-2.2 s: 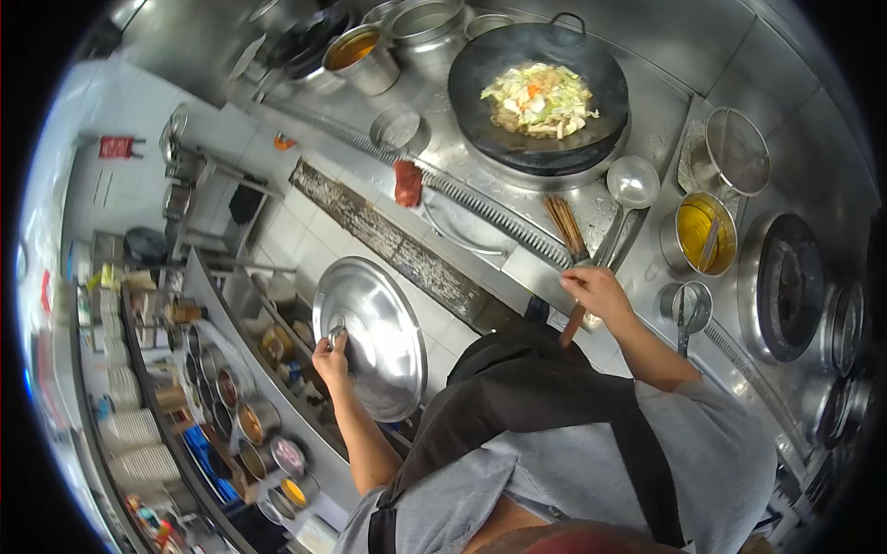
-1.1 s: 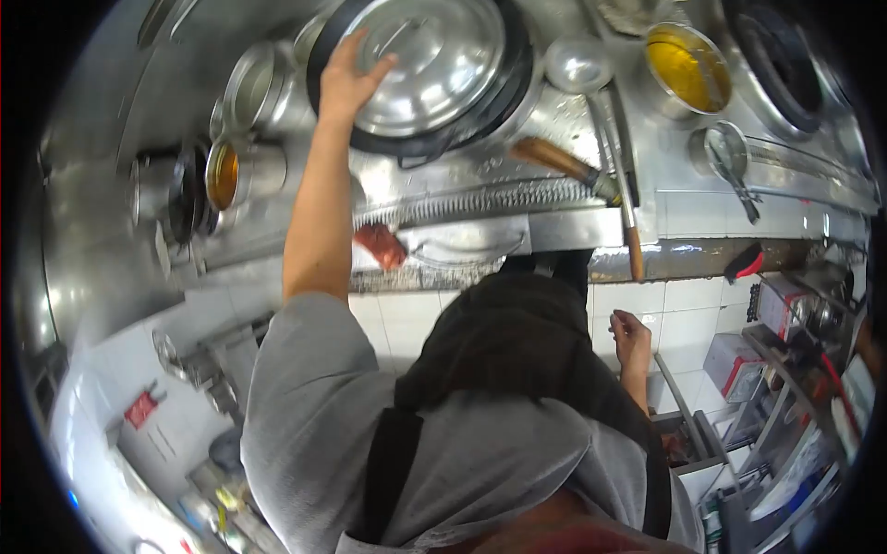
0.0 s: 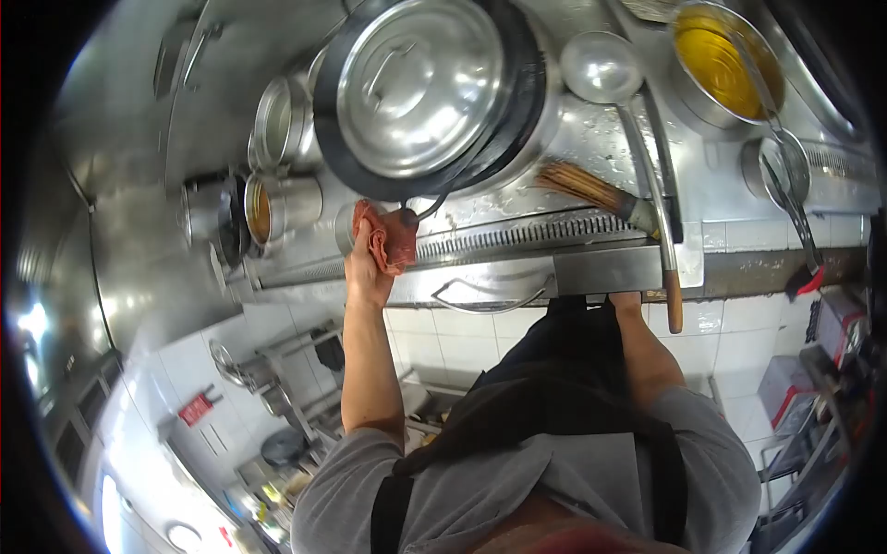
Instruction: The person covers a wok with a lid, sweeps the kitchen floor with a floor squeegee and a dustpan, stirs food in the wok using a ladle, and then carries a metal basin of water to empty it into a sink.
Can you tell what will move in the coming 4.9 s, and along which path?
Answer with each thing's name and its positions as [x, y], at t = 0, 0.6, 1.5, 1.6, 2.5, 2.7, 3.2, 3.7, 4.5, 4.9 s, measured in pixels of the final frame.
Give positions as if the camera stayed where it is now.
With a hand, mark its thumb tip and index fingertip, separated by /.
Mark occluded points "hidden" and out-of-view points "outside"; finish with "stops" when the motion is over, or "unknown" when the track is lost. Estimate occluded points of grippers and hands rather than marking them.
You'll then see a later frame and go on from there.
black two-handled wok: [421, 94] [421, 82] [421, 82] [420, 82] [417, 82] [418, 83] [418, 102] [426, 123] [420, 90] [420, 90]
red cloth: [387, 237] [428, 209] [438, 210] [437, 210] [441, 210] [444, 211] [411, 201] [381, 233] [392, 287] [396, 289]
bamboo wok brush: [600, 197] [600, 197] [600, 197] [600, 197] [600, 197] [600, 197] [600, 197] [591, 180] [569, 224] [630, 183]
left hand: [365, 219]/[379, 215] [423, 196]/[423, 185] [434, 203]/[430, 190] [434, 203]/[428, 190] [432, 203]/[427, 187] [433, 203]/[431, 189] [415, 207]/[402, 185] [377, 213]/[382, 222] [401, 286]/[381, 272] [374, 260]/[360, 252]
right hand: [611, 278]/[615, 267] [612, 274]/[618, 263] [609, 273]/[617, 261] [609, 273]/[617, 261] [607, 271]/[616, 259] [607, 271]/[617, 258] [607, 342]/[610, 327] [631, 214]/[619, 184] [588, 261]/[580, 231] [643, 244]/[648, 213]

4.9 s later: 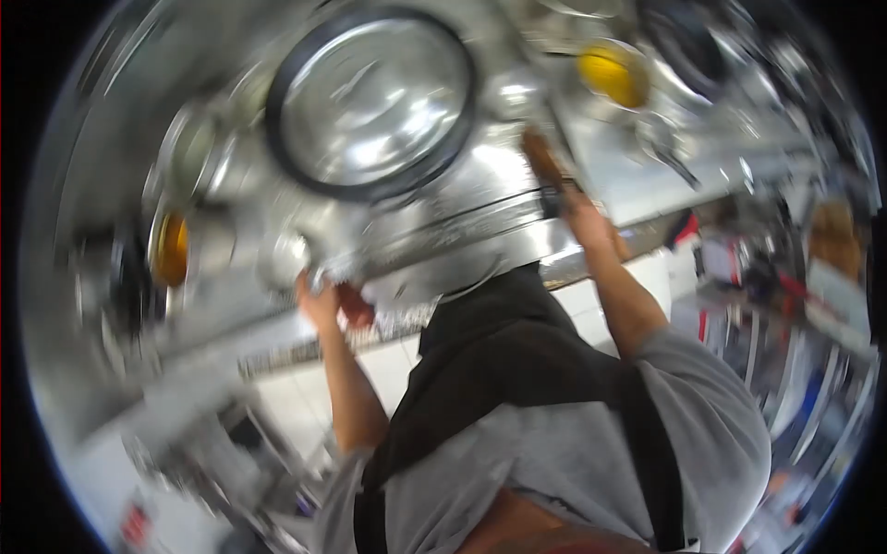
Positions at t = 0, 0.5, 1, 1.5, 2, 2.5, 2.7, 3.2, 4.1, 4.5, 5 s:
large steel basin: hidden hidden [739, 24] [739, 24] [739, 24] [739, 24] [739, 24] [739, 24] [738, 26] [740, 30] [775, 70]
left hand: [324, 276]/[305, 271] [475, 205]/[471, 189] [702, 289]/[707, 282] [710, 248]/[713, 242] [769, 186]/[771, 185] [727, 206]/[725, 202] [713, 202]/[708, 199] [729, 219]/[722, 214] [723, 1]/outside [723, 3]/outside [766, 41]/[757, 29]
right hand: [570, 209]/[569, 186] [599, 330]/[600, 326] [655, 360]/[651, 370] [727, 314]/[723, 318] [733, 332]/[728, 337] [746, 329]/[741, 333] [764, 314]/[760, 318] [741, 264]/[737, 268] [771, 54]/[769, 58] [771, 52]/[766, 59] [804, 98]/[799, 105]

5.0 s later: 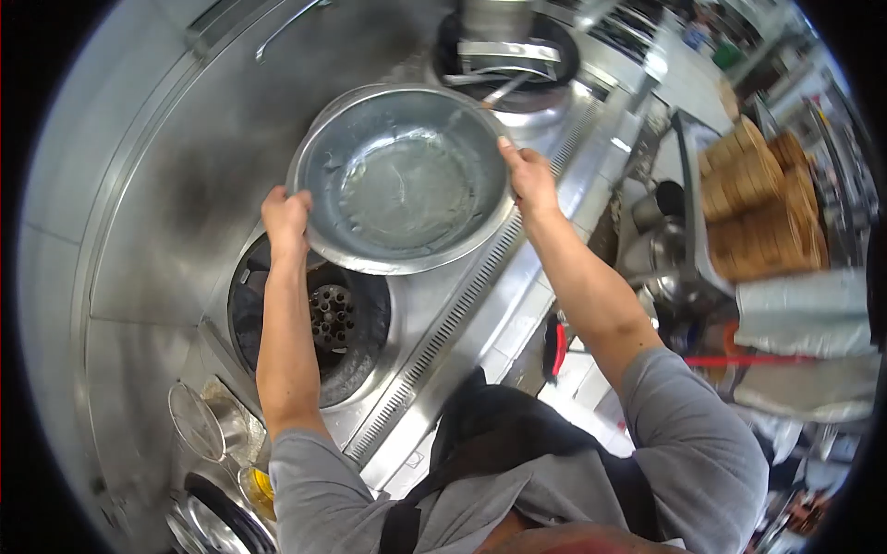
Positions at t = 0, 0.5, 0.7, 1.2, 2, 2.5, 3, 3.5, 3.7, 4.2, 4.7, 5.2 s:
large steel basin: [403, 180] [574, 368] [592, 402] [548, 390] [562, 368] [590, 443] [470, 465] [373, 416] [373, 387] [331, 158] [359, 118] [358, 119]
left hand: [311, 198]/[298, 185] [483, 376]/[475, 361] [526, 401]/[521, 388] [506, 393]/[505, 387] [512, 379]/[512, 375] [526, 461]/[525, 455] [452, 532]/[430, 516] [375, 486]/[361, 473] [360, 462]/[343, 447] [302, 205]/[294, 214] [351, 177]/[344, 171] [494, 418]/[489, 397]
right hand: [503, 140]/[509, 170] [661, 371]/[659, 386] [653, 410]/[651, 421] [591, 397]/[591, 402] [604, 363]/[602, 368] [666, 443]/[654, 448] [613, 433]/[617, 427] [552, 398]/[566, 394] [572, 377]/[580, 372] [627, 453]/[628, 457] [613, 512]/[614, 517] [694, 449]/[691, 452]

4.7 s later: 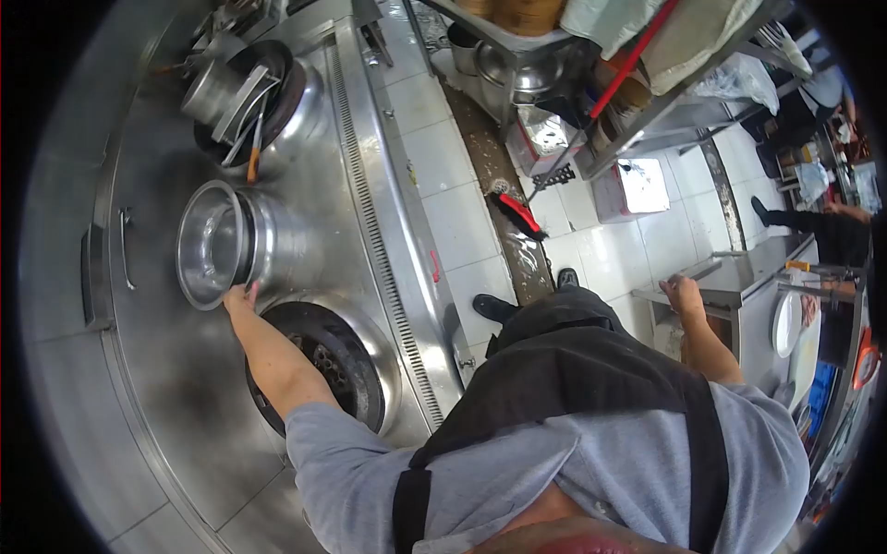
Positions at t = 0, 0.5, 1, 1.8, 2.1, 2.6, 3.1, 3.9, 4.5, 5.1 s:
red long-handled floor squeegee broom: [601, 104] [601, 104] [595, 103] [672, 334] [680, 495] [588, 498] [612, 456] [636, 283] [586, 202] [693, 252]
left hand: [240, 278]/[237, 280] [452, 313]/[440, 303] [566, 397]/[557, 396] [621, 385]/[607, 385] [643, 426]/[612, 451] [599, 498]/[590, 504] [598, 435]/[591, 435] [600, 290]/[596, 301] [548, 213]/[541, 225] [671, 248]/[661, 261]
right hand: [661, 283]/[670, 286] [666, 166]/[671, 171] [614, 61]/[622, 60] [771, 267]/[747, 261] [756, 551]/[724, 548] outside outside/[689, 542] [780, 302]/[774, 292] [705, 151]/[704, 152] unknown

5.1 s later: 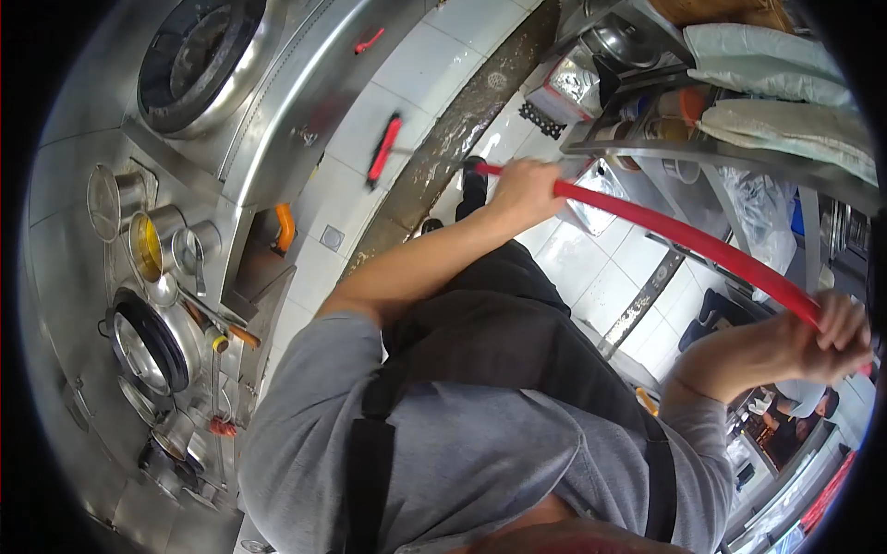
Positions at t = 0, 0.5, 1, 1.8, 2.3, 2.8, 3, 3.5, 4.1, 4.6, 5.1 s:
red long-handled floor squeegee broom: [589, 198] [403, 302] [418, 264] [437, 307] [501, 343] [502, 255] [544, 237] [522, 202] [559, 323] [416, 330] [477, 280]
left hand: [569, 187]/[546, 187] [392, 295]/[383, 303] [460, 212]/[448, 225] [415, 266]/[404, 270] [494, 260]/[490, 254] [459, 196]/[447, 194] [513, 174]/[502, 169] [475, 154]/[467, 146] [542, 258]/[523, 255] [395, 305]/[387, 312] [491, 190]/[475, 196]
right hand: [866, 360]/[855, 345] [409, 311]/[431, 316] [620, 529]/[607, 504] [519, 415]/[535, 416] outside [614, 395]/[617, 396] [632, 449]/[641, 441] [643, 341]/[644, 346] [769, 552]/[782, 522] [458, 386]/[477, 389] [495, 553]/[537, 528]

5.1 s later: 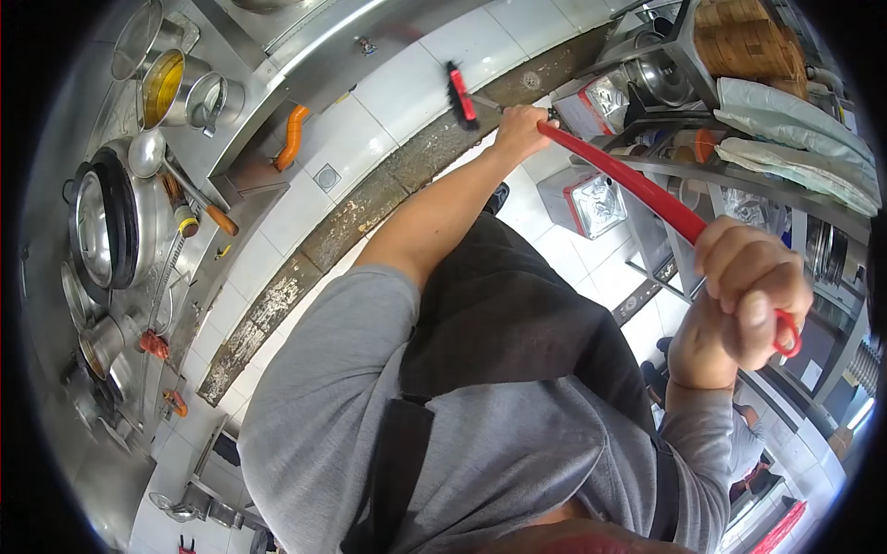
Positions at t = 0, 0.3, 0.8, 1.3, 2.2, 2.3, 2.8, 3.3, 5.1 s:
red long-handled floor squeegee broom: [582, 150] [616, 176] [451, 227] [585, 152] [454, 215] [493, 199] [611, 169] [566, 165] [673, 169]
left hand: [558, 126]/[539, 129] [598, 158]/[570, 153] [403, 238]/[395, 238] [555, 136]/[537, 142] [409, 225]/[400, 228] [438, 205]/[427, 209] [573, 136]/[555, 138] [571, 143]/[560, 134] [653, 177]/[643, 161]
right hand: [753, 311]/[748, 307] [806, 451]/[804, 423] [574, 201]/[588, 218] [792, 288]/[783, 293] [581, 184]/[594, 204] [658, 179]/[664, 204] [728, 308]/[742, 317] [551, 278]/[589, 288] unknown

